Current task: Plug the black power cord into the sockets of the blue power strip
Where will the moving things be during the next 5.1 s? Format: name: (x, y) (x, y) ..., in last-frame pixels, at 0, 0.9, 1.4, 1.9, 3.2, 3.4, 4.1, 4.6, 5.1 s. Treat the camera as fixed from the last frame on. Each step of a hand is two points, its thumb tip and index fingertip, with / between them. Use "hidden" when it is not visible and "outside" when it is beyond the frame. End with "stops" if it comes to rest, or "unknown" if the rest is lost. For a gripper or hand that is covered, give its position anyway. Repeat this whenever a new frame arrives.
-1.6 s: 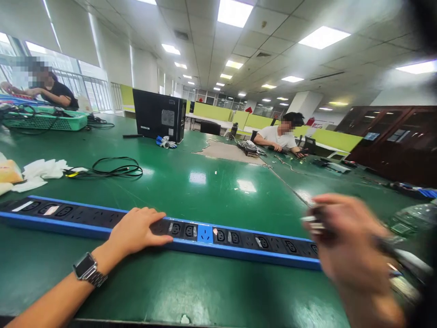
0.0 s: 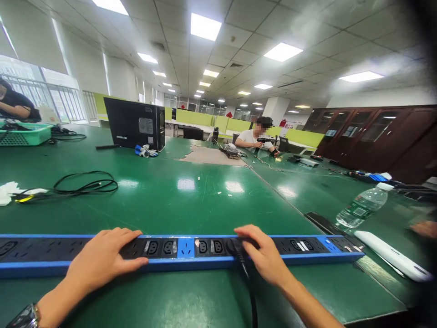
black power cord with plug: (238, 249) (241, 248) (244, 250) (238, 246) (302, 254) (297, 250) stops
right hand: (239, 238)/(230, 232) (225, 237)/(226, 242) (227, 237)/(226, 244) (240, 244)/(231, 239) (283, 239)/(283, 238) (318, 200)/(324, 219) (285, 209)/(302, 221) (309, 227)/(311, 231) (314, 212)/(329, 233)

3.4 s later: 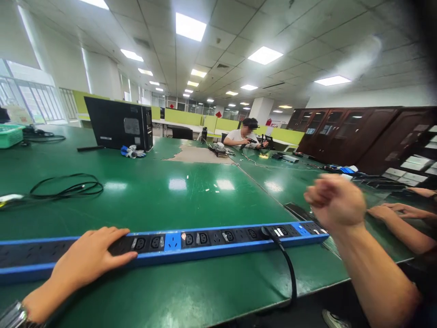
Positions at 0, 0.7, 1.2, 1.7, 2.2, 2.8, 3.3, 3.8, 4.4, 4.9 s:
black power cord with plug: (272, 236) (272, 236) (272, 236) (272, 236) (272, 236) (276, 239) (271, 234) (271, 234) (273, 234) (285, 227)
right hand: (287, 189)/(292, 205) (262, 200)/(276, 209) (282, 214)/(285, 217) (285, 200)/(297, 217) (264, 196)/(274, 211) (243, 213)/(252, 228) (259, 194)/(273, 209) (261, 197)/(267, 209) (257, 232)/(259, 231) (282, 224)/(268, 221)

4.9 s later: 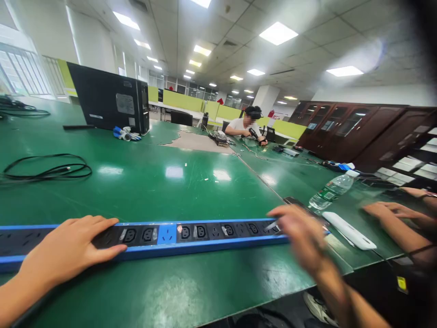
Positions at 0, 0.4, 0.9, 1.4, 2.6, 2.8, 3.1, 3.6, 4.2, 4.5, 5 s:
black power cord with plug: (300, 228) (214, 254) (168, 238) (165, 251) (246, 223) (263, 217) (227, 232) (218, 236) (212, 241) (212, 241) (220, 235)
left hand: (121, 245)/(117, 223) (125, 252)/(121, 222) stops
right hand: (298, 224)/(279, 219) (190, 251)/(193, 248) (156, 226)/(171, 228) (144, 199)/(152, 207) unknown

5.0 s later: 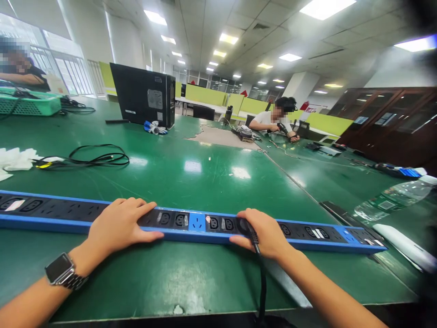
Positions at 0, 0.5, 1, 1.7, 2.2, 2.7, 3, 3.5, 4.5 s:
black power cord with plug: (250, 232) (411, 211) (316, 237) stops
right hand: (236, 241)/(239, 222) (368, 196)/(334, 209) (295, 228)/(296, 225) (273, 204)/(285, 224) (326, 185)/(338, 207) (336, 197)/(334, 213) (315, 244)/(308, 226) (296, 227)/(295, 226) (299, 227)/(298, 223)

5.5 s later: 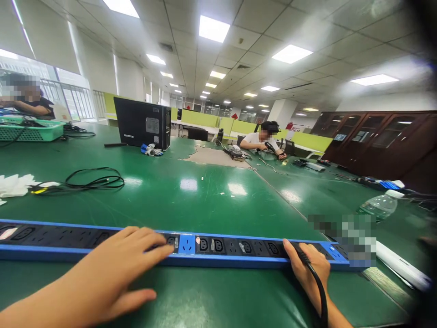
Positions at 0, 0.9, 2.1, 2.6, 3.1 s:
black power cord with plug: (302, 256) (243, 266) hidden (126, 250) (129, 253)
left hand: (156, 288)/(169, 248) (194, 288)/(202, 247) unknown
right hand: (284, 242)/(299, 262) (227, 259)/(240, 277) unknown

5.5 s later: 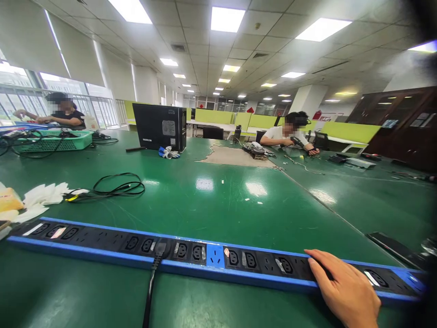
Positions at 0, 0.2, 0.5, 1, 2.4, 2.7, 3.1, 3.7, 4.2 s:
black power cord with plug: (158, 254) (158, 254) (157, 251) (140, 244) (212, 259) (213, 260) (214, 257) (211, 260) (208, 251)
right hand: (311, 258)/(304, 252) (311, 259)/(305, 252) (311, 260)/(304, 251) (311, 259)/(303, 251) (231, 257)/(225, 248) (232, 256)/(225, 254) (232, 257)/(222, 250) (225, 260)/(210, 258) (217, 259)/(210, 245)

